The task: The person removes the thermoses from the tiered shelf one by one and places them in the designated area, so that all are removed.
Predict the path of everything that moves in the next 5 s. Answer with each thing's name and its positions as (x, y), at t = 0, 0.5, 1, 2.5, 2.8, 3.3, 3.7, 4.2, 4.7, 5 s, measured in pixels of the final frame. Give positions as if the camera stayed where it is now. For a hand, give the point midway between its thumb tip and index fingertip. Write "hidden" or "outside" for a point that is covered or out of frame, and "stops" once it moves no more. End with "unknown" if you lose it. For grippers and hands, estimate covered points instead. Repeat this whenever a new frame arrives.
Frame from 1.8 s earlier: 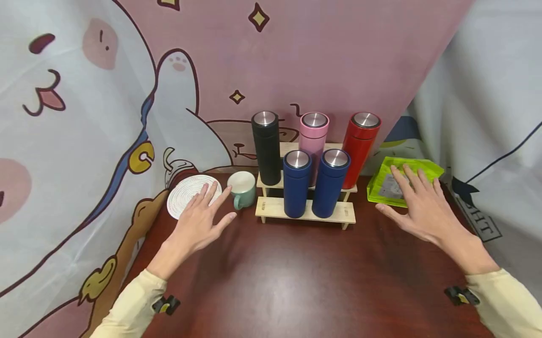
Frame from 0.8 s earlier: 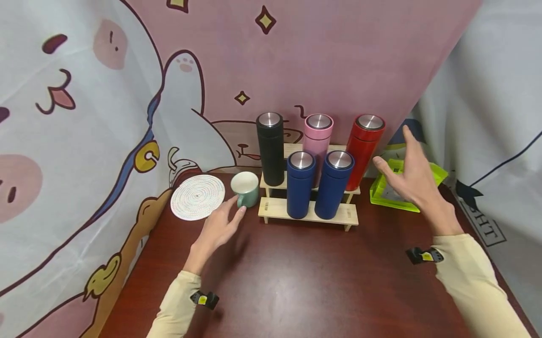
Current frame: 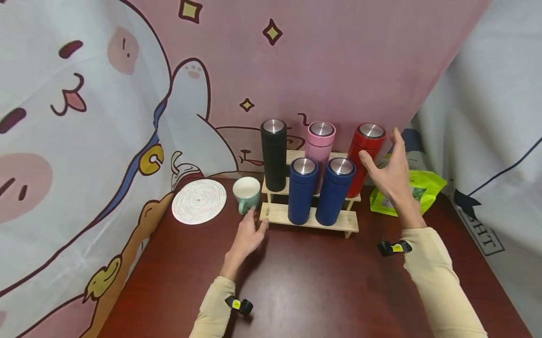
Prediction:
red thermos: (362, 160) (362, 158) (366, 160) (416, 185) (427, 198) (445, 210) (458, 216) (454, 217) (451, 215) (461, 219)
right hand: (386, 140) (376, 139) (378, 141) (436, 167) (450, 180) (475, 194) (494, 200) (491, 205) (492, 201) (488, 175)

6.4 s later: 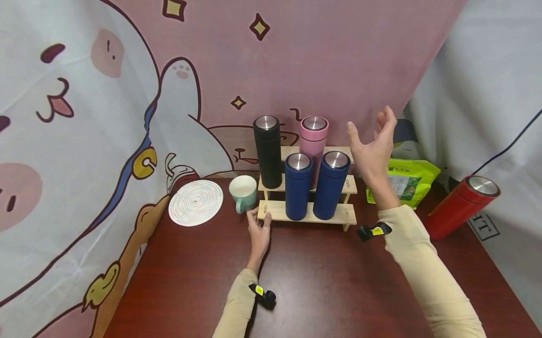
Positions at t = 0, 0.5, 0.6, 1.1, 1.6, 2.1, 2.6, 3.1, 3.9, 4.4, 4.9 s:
pink thermos: (313, 146) (313, 146) (313, 146) (311, 148) (312, 149) (324, 146) (343, 143) (363, 145) (392, 151) (409, 168) (416, 185)
right hand: (374, 114) (340, 115) (335, 116) (320, 126) (322, 130) (337, 128) (357, 126) (381, 121) (417, 122) (433, 141) (440, 160)

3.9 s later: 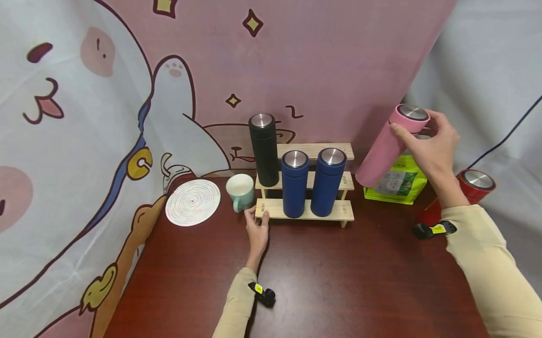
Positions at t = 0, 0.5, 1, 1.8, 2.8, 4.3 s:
pink thermos: (389, 147) (406, 165) (413, 181) (413, 196) (412, 197) (418, 195)
right hand: (414, 118) (430, 136) (437, 156) (437, 174) (443, 162) (366, 93)

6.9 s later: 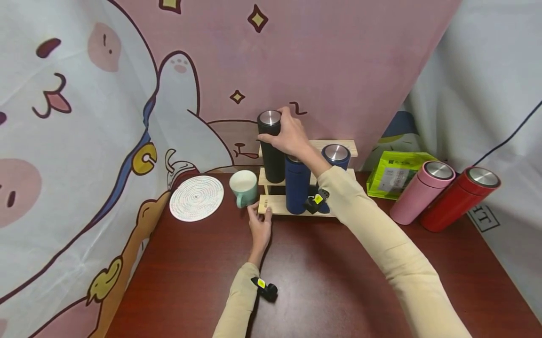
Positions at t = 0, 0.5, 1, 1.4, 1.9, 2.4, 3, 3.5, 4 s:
black thermos: (272, 148) (286, 140) (301, 134) (315, 134) (334, 133) (356, 135) (381, 147) (392, 161) (390, 179)
right hand: (274, 123) (292, 113) (307, 111) (323, 109) (344, 104) (366, 103) (392, 112) (405, 128) (403, 150)

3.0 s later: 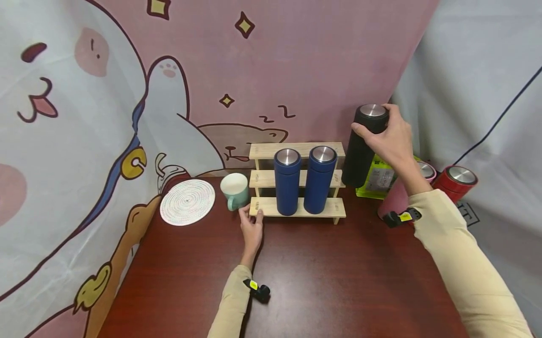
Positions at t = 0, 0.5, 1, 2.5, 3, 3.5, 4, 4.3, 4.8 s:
black thermos: (362, 147) (372, 161) (371, 178) (368, 185) stops
right hand: (375, 114) (388, 130) (387, 151) (382, 158) (367, 141) (339, 145) (329, 154) (327, 160) (333, 165)

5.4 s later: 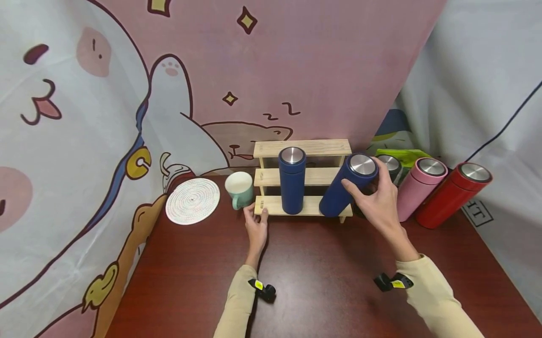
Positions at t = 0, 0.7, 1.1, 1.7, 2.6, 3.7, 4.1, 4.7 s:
dark blue thermos: (345, 187) (375, 201) (398, 209) (431, 221) (473, 226) (467, 225) stops
right hand: (362, 170) (394, 182) (418, 190) (457, 200) (509, 204) (509, 189) (500, 169) (439, 154)

